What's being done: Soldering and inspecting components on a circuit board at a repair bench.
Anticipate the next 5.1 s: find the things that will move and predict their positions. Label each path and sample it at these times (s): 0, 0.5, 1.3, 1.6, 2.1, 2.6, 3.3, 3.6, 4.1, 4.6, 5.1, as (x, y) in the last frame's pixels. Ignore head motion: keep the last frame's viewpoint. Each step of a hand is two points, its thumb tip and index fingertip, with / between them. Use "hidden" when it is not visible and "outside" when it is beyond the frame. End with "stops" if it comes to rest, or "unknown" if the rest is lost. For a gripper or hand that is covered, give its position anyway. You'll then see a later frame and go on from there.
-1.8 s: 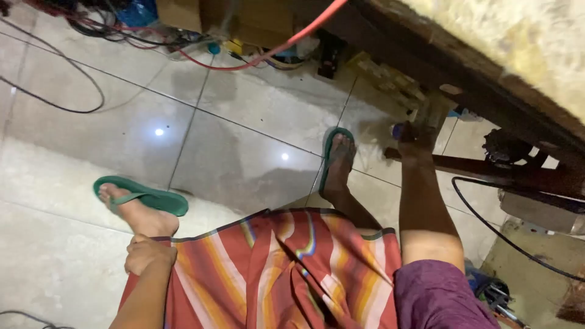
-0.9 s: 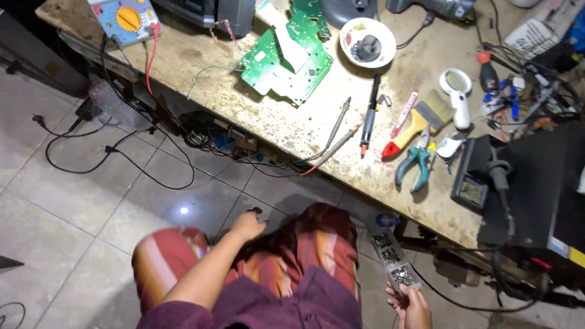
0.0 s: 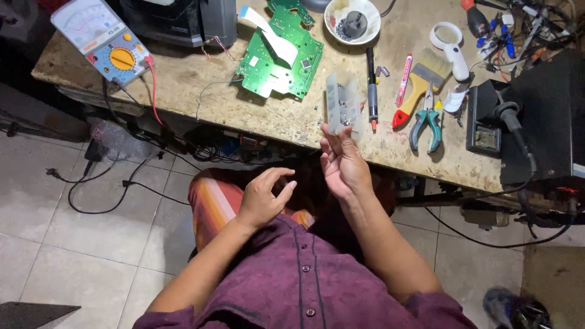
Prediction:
clear plastic compartment box of small parts: (343, 105) (337, 89) (337, 89) (337, 86) (337, 79) (334, 82) (337, 76) stops
white magnifying glass: (451, 48) (451, 48) (451, 48) (451, 48) (451, 48) (451, 48) (446, 39) (448, 41) (449, 37) (395, 38) (331, 98)
tiny tactile switch: hidden hidden hidden hidden hidden (313, 96) (314, 93) (314, 91) (315, 89) (311, 89) (315, 112)
left hand: (294, 183)/(295, 171) (280, 176)/(280, 166) (301, 107)/(299, 102) (300, 109)/(298, 102) (303, 109)/(299, 102) (303, 106)/(300, 99) (311, 104)/(316, 95) (309, 95)/(312, 93) (312, 94)/(314, 88) (311, 96)/(302, 90) (312, 107)/(300, 93)
right hand: (350, 128)/(337, 130) (339, 120)/(324, 121) (347, 129)/(350, 132) (335, 118)/(338, 106) (338, 109)/(339, 105) (338, 115)/(339, 110) (436, 63)/(451, 53) (439, 66)/(451, 51) (451, 51)/(456, 35) (400, 61)/(412, 29) (343, 115)/(348, 90)

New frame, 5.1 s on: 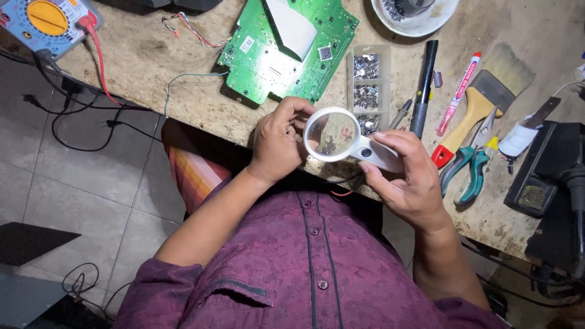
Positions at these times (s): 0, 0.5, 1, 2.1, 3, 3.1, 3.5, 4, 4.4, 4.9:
white magnifying glass: (352, 144) (351, 151) (353, 151) (352, 148) (456, 109) (457, 108) (459, 94) (461, 88) stops
multimeter probe with red lead: (386, 154) (386, 154) (386, 154) (386, 154) (386, 154) (386, 154) (386, 154) (383, 156) (387, 176) (492, 146)
tiny tactile switch: (327, 146) (324, 154) (325, 155) (326, 153) hidden hidden hidden hidden hidden (335, 110)
left hand: (324, 135)/(311, 113) (331, 134)/(323, 116) (330, 145)/(322, 119) (320, 134)/(311, 118) (329, 127)/(334, 124) (330, 126)/(334, 124) (328, 128)/(334, 125) (333, 128)/(336, 126) (334, 126)/(337, 123) (359, 148)/(362, 134)
right hand: (364, 164)/(379, 135) (363, 170)/(374, 145) (363, 169)/(376, 144) (360, 169)/(375, 149) (453, 135)/(470, 121) (449, 134)/(467, 120) (415, 123)/(420, 111) (389, 163)/(383, 155) (391, 174)/(387, 171) (470, 141)/(476, 124)

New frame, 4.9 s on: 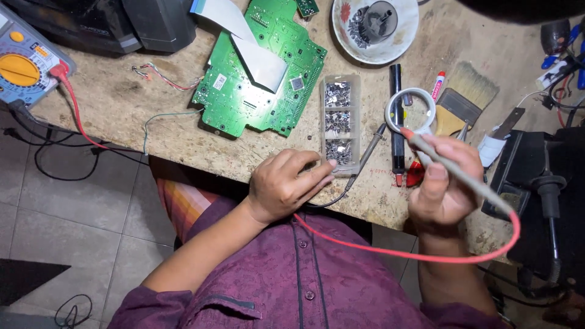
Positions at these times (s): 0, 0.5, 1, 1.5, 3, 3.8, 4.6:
multimeter probe with red lead: (454, 170) (385, 134) (389, 139) (391, 140) (378, 136) (395, 131) (395, 131)
left hand: (334, 174)/(335, 162) (324, 179)/(329, 171) (326, 178)/(331, 173) (322, 178)/(330, 171) (323, 178)/(332, 170) (320, 181)/(331, 174) (328, 179)/(333, 172)
right hand: (435, 165)/(440, 148) (371, 136)/(376, 129) (370, 136)/(377, 133) (372, 140)/(377, 133) (364, 138)/(365, 129) (384, 135)/(386, 127) (380, 134)/(387, 126)

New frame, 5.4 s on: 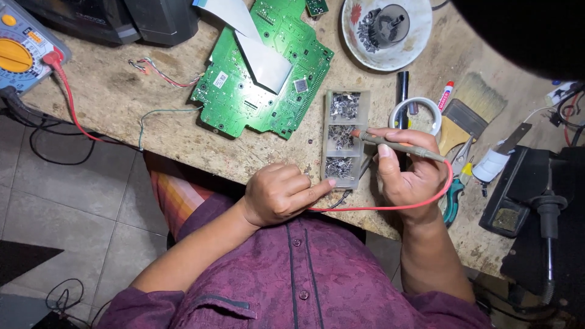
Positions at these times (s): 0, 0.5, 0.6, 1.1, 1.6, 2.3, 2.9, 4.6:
multimeter probe with red lead: (399, 146) (388, 153) (388, 152) (390, 154) (396, 153) (410, 154) (398, 152) (400, 155)
left hand: (321, 188)/(329, 183) (318, 189)/(330, 185) (318, 190)/(330, 185) (319, 192)/(330, 187) (319, 191)/(331, 186) (319, 193)/(332, 186) (328, 205)/(332, 178) unknown
right hand: (381, 141)/(387, 136) (370, 150)/(377, 147) (372, 151)/(378, 147) (370, 152)/(376, 147) (376, 150)/(380, 145) (393, 148)/(400, 145) (380, 149)/(384, 140) (381, 154)/(386, 145)

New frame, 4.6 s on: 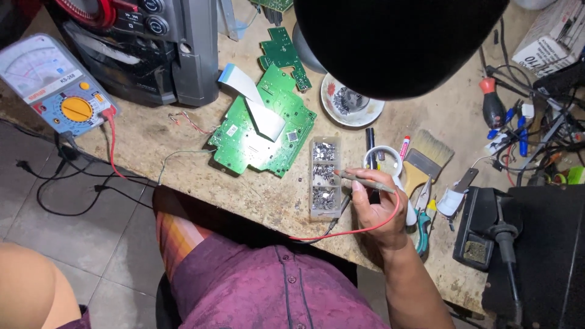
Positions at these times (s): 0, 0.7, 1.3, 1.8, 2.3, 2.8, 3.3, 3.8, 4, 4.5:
right hand: (352, 180)/(354, 173) (352, 177)/(355, 171) (347, 178)/(351, 172) (342, 175)/(343, 170) (362, 182)/(366, 178) (350, 185)/(354, 178) (347, 190)/(352, 184) (352, 184)/(355, 178) stops

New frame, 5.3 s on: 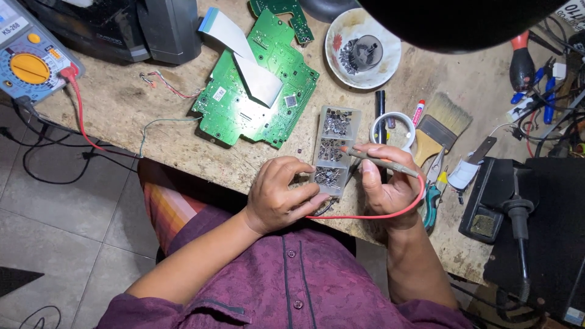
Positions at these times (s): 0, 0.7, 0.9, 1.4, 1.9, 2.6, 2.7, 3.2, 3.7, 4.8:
multimeter probe with red lead: (379, 161) (371, 159) (370, 158) (368, 156) (364, 153) (363, 153) (363, 154) (370, 154) (372, 152) (374, 162)
left hand: (325, 194)/(315, 190) (325, 193)/(315, 190) (326, 192)/(314, 188) (326, 185)/(318, 181) (318, 161)/(311, 154) (314, 158)/(309, 147) (315, 158)/(309, 147) (318, 162)/(309, 139) (319, 166)/(307, 146) (326, 194)/(321, 191)
right hand: (366, 158)/(372, 153) (359, 158)/(363, 151) (357, 155)/(360, 149) (354, 154)/(358, 147) (351, 152)/(353, 144) (351, 152)/(354, 144) (352, 153)/(355, 145) (357, 150)/(360, 142) (357, 150)/(360, 143) (361, 157)/(366, 152)

